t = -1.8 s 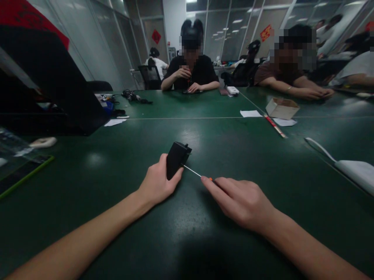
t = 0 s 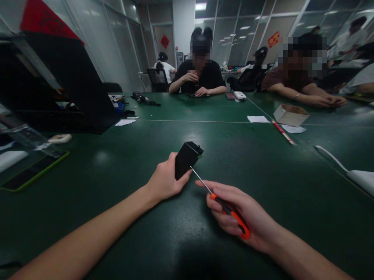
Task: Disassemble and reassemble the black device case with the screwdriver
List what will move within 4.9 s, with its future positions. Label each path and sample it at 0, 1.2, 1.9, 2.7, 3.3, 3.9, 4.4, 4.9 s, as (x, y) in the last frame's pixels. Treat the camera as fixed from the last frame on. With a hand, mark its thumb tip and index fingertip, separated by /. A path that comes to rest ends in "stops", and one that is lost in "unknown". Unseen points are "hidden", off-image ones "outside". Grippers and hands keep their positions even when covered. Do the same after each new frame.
black device case with green circuit board: (185, 159) (182, 159) (183, 160) (185, 161) (185, 164) (189, 167) (187, 168) (190, 171)
black slotted cover plate: (195, 160) (182, 155) (183, 157) (185, 159) (185, 161) (189, 162) (186, 162) (190, 168)
orange and black screwdriver: (216, 198) (212, 183) (209, 194) (207, 191) (213, 185) (221, 185) (222, 175) (225, 177)
left hand: (189, 171)/(182, 161) (181, 153)/(189, 158) unknown
right hand: (212, 187)/(197, 180) (213, 191)/(201, 176) (199, 191)/(189, 185) (201, 190)/(193, 184) (212, 187)/(204, 174) (217, 187)/(207, 174) (222, 182)/(214, 170) (225, 182)/(217, 171)

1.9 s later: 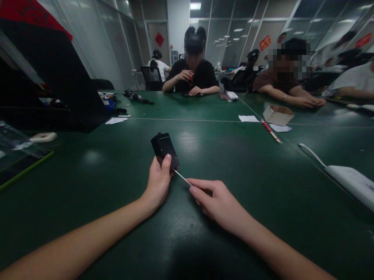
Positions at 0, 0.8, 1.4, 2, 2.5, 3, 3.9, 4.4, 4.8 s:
black device case with green circuit board: (174, 158) (176, 159) (176, 162) (179, 165) (178, 166) (180, 169) (186, 174) (184, 175) (184, 171)
black slotted cover plate: (174, 155) (176, 157) (176, 160) (179, 160) (177, 160) (180, 166) (189, 171) (188, 172) (190, 181)
orange and black screwdriver: (197, 190) (196, 188) (202, 181) (209, 180) (211, 171) (213, 173) (206, 177) (208, 169) (207, 169)
right hand: (189, 188)/(180, 182) (191, 187)/(184, 181) (202, 184)/(194, 172) (206, 184)/(197, 172) (211, 179)/(204, 168) (214, 179)/(207, 168) (200, 176)/(190, 168) (207, 174)/(202, 162) (192, 185)/(192, 165)

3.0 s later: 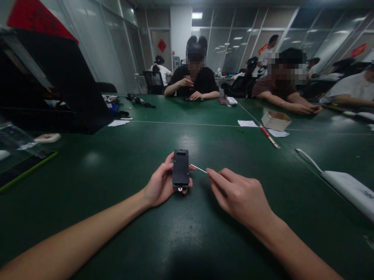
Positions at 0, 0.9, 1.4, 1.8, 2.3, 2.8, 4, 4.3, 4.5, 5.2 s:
black device case with green circuit board: (181, 171) (186, 176) (185, 176) (184, 173) (185, 176) (184, 165) (193, 177) (191, 186) (188, 185) (185, 180)
black slotted cover plate: (181, 168) (189, 173) (188, 174) (190, 183) (215, 172) (215, 178) (203, 177) (199, 184) (194, 187) (188, 181)
orange and black screwdriver: (213, 176) (206, 179) (208, 172) stops
left hand: (176, 163)/(182, 151) (183, 163)/(180, 157) (182, 163)/(178, 155) (189, 172)/(181, 159) (187, 170)/(185, 160) (177, 158)/(189, 156) (201, 190)/(200, 168) (204, 205)/(206, 177) (196, 184)/(203, 177) (193, 184)/(194, 169)
right hand: (213, 181)/(207, 171) (200, 178)/(191, 171) (207, 177)/(202, 165) (192, 186)/(192, 167) (216, 165)/(208, 166) (219, 162)/(204, 161) (198, 183)/(203, 161) (196, 184)/(193, 166) (196, 182)/(192, 161) (186, 196)/(191, 176)

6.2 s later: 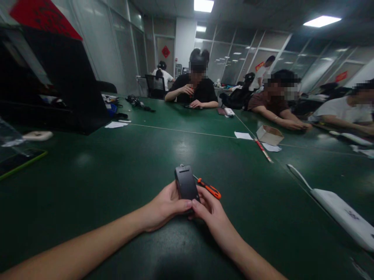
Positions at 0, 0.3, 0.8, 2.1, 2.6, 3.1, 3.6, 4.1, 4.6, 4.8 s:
black device case with green circuit board: (185, 186) (188, 191) (182, 197) (185, 194) (185, 195) (186, 184) (172, 169) (166, 162) stops
black slotted cover plate: (188, 187) (189, 194) (185, 198) (186, 193) (187, 193) (188, 185) (173, 167) (171, 163) (174, 164) (176, 165)
orange and black screwdriver: (203, 184) (203, 184) (203, 184) (203, 184) (203, 184) (203, 184) (200, 184) (205, 183) (198, 194) (199, 197)
left hand: (194, 203)/(198, 184) (190, 191)/(195, 182) (184, 182)/(186, 172) (185, 192)/(185, 172) (184, 190)/(184, 168) (193, 203)/(194, 185) (182, 180)/(178, 173) (177, 176)/(176, 168) (176, 178)/(173, 172) (176, 180)/(173, 174)
right hand: (191, 199)/(187, 188) (188, 209)/(189, 188) (185, 209)/(184, 198) (189, 200)/(183, 193) (188, 199)/(183, 191) (190, 193)/(182, 186) (207, 187)/(207, 187) (216, 186)/(216, 183) (196, 192)/(190, 190) (197, 192)/(191, 191)

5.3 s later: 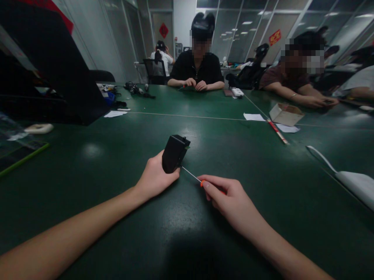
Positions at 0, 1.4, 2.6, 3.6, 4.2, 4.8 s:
black slotted cover plate: (182, 155) (184, 156) (179, 154) (172, 150) (174, 153) (176, 152)
orange and black screwdriver: (206, 186) (208, 190) (210, 190) (211, 180) (208, 184) (209, 187)
left hand: (180, 169)/(175, 163) (181, 170)/(176, 165) (182, 169)/(176, 164) (173, 151)/(178, 155) (178, 157)/(176, 160) (179, 162)/(173, 155)
right hand: (202, 181)/(193, 180) (205, 182)/(194, 179) (205, 180)/(198, 189) (207, 178)/(201, 170) (203, 182)/(195, 176) (207, 181)/(196, 178)

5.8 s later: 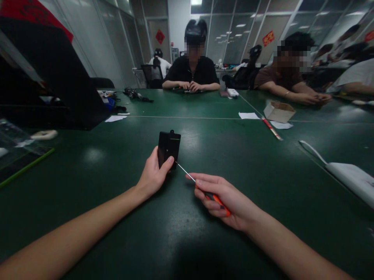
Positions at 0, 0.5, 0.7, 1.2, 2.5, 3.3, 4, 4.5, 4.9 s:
black device case with green circuit board: (167, 151) (169, 152) (169, 152) (174, 155) (175, 157) (176, 158) (177, 158) (177, 158) (175, 157)
black slotted cover plate: (172, 152) (174, 152) (174, 153) (180, 157) (183, 160) stops
orange and black screwdriver: (202, 187) (205, 179) (209, 178) (204, 180) (206, 186) stops
left hand: (175, 156)/(171, 155) (175, 158)/(172, 156) (176, 157)/(174, 157) (179, 162)/(175, 162) (179, 164)/(175, 157) stops
right hand: (196, 181)/(187, 177) (207, 185)/(192, 170) (203, 179)/(195, 166) (197, 176)/(190, 168) (200, 184)/(190, 170) (197, 185)/(187, 172) (198, 181)/(191, 170) (201, 189)/(189, 172) (199, 178)/(189, 169)

